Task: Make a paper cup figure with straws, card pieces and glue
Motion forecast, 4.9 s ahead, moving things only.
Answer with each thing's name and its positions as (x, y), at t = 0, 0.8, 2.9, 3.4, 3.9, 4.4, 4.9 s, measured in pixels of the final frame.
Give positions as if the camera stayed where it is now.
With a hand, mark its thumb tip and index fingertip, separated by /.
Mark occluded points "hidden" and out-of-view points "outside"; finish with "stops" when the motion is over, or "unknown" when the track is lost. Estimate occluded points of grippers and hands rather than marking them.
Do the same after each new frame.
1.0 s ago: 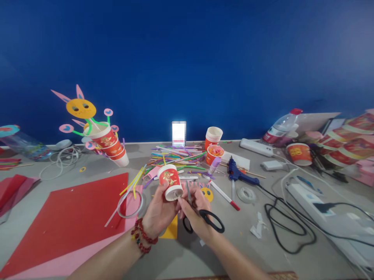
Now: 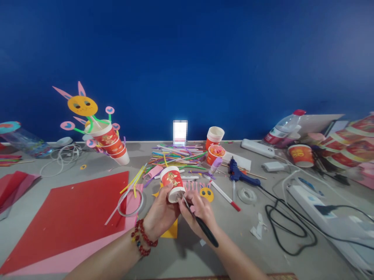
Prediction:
red and white paper cup: (173, 184) (167, 179) (175, 185) (165, 172) (169, 181) (165, 202) (172, 209)
black-handled scissors: (195, 217) (199, 209) (198, 204) (223, 218) (265, 256) (213, 200) (204, 199)
left hand: (175, 181)/(179, 190) (170, 179)/(173, 178) (180, 195)/(180, 184) (160, 170)/(171, 171) (162, 180)/(175, 176) (155, 198)/(176, 196) (169, 201)/(173, 190)
right hand: (179, 202)/(180, 205) (180, 197)/(179, 201) (185, 196)/(191, 203) (194, 206)/(200, 210) (223, 232)/(222, 234) (188, 185)/(184, 180) (183, 192)/(183, 198)

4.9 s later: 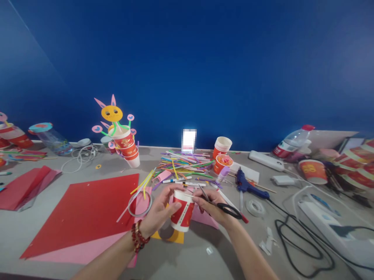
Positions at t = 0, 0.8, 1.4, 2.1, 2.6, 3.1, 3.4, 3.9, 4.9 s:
red and white paper cup: (182, 210) (182, 195) (181, 194) (180, 193) (179, 186) (182, 186) (180, 186) (190, 184) (188, 182)
black-handled scissors: (213, 204) (209, 219) (209, 216) (207, 223) (208, 212) (211, 220) (210, 214) (210, 222) (207, 219)
left hand: (180, 202)/(184, 192) (179, 197)/(184, 195) (179, 196)/(182, 197) (180, 196)/(182, 196) (179, 197)/(185, 197) (182, 197)/(184, 199) (181, 200)/(188, 200) (182, 199)/(185, 200) (184, 197)/(184, 192)
right hand: (192, 196)/(192, 202) (188, 203)/(187, 200) (190, 199)/(186, 199) (191, 206)/(186, 207) (192, 196)/(190, 207) (192, 202)/(189, 210) (194, 195)/(192, 206) (189, 201)/(188, 207) (188, 201)/(188, 209)

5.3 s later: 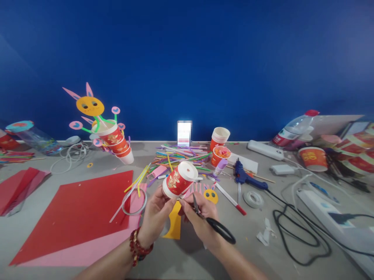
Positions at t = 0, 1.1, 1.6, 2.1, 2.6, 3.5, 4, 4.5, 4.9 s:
red and white paper cup: (180, 180) hidden (166, 193) (169, 194) (171, 197) (173, 202) stops
black-handled scissors: (202, 217) (204, 219) (202, 218) (204, 209) (205, 216) (204, 211) (203, 207) (206, 210) (208, 212)
right hand: (181, 200)/(183, 209) (184, 203)/(185, 213) (182, 202)/(184, 213) (186, 194)/(189, 204) (186, 201)/(185, 209) (184, 198)/(187, 208) (186, 195)/(189, 206) stops

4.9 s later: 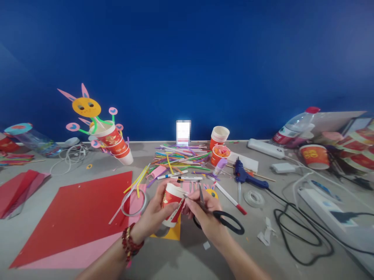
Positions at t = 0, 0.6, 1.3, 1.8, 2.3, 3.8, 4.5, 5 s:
red and white paper cup: (173, 204) (169, 209) (168, 210) (168, 209) (168, 208) (169, 202) (161, 194) (163, 195)
black-handled scissors: (207, 212) (206, 221) (206, 220) (205, 229) (203, 225) (206, 205) (202, 221) (200, 226)
left hand: (178, 201)/(176, 184) (175, 204)/(177, 185) (174, 206)/(178, 186) (174, 201)/(178, 187) (174, 205)/(176, 186) (156, 185)/(174, 180) (164, 197)/(167, 179) (169, 195)/(164, 182)
right hand: (186, 198)/(188, 207) (189, 208)/(187, 215) (189, 210)/(186, 217) (187, 208)/(186, 219) (188, 210)/(189, 221) (188, 196)/(190, 202) (178, 212)/(180, 218) (182, 214)/(183, 223)

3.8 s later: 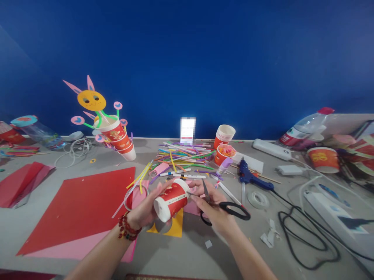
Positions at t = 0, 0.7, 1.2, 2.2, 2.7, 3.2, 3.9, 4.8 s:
red and white paper cup: (172, 200) (165, 192) (167, 192) (167, 194) (163, 197) (161, 202) (161, 204) (163, 200)
black-handled scissors: (212, 205) (207, 220) (204, 225) (204, 218) (206, 222) (203, 217) (201, 209) (203, 217)
left hand: (160, 182)/(178, 178) (169, 194)/(171, 177) (173, 192)/(168, 180) (176, 198)/(169, 185) (173, 210)/(172, 187) (172, 218)/(172, 191) (174, 217)/(172, 192) (173, 210)/(173, 189)
right hand: (193, 195)/(195, 201) (182, 210)/(184, 216) (186, 212)/(187, 222) (183, 206)/(185, 216) (183, 210)/(186, 219) (181, 209)/(187, 218) (184, 204)/(190, 210) (181, 209)/(188, 221)

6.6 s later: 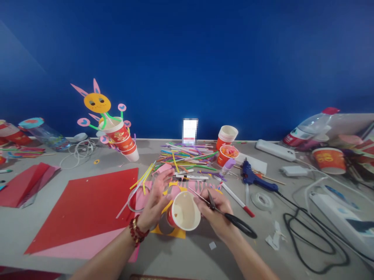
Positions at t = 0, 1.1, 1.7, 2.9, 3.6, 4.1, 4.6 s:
red and white paper cup: (183, 212) (178, 196) (178, 196) (178, 197) (178, 194) (177, 190) (177, 186)
black-handled scissors: (219, 211) (212, 228) (211, 227) (209, 225) (208, 225) (205, 219) (207, 227)
left hand: (169, 196)/(173, 174) (181, 203)/(177, 182) (180, 201)/(173, 178) (178, 197)/(179, 197) (178, 198)/(180, 199) (175, 200)/(180, 202) (176, 196)/(180, 198)
right hand: (194, 197)/(205, 210) (188, 207)/(189, 221) (188, 206)/(189, 221) (188, 205)/(189, 219) (187, 205)/(192, 221) (187, 200)/(185, 213) (187, 205)/(188, 215)

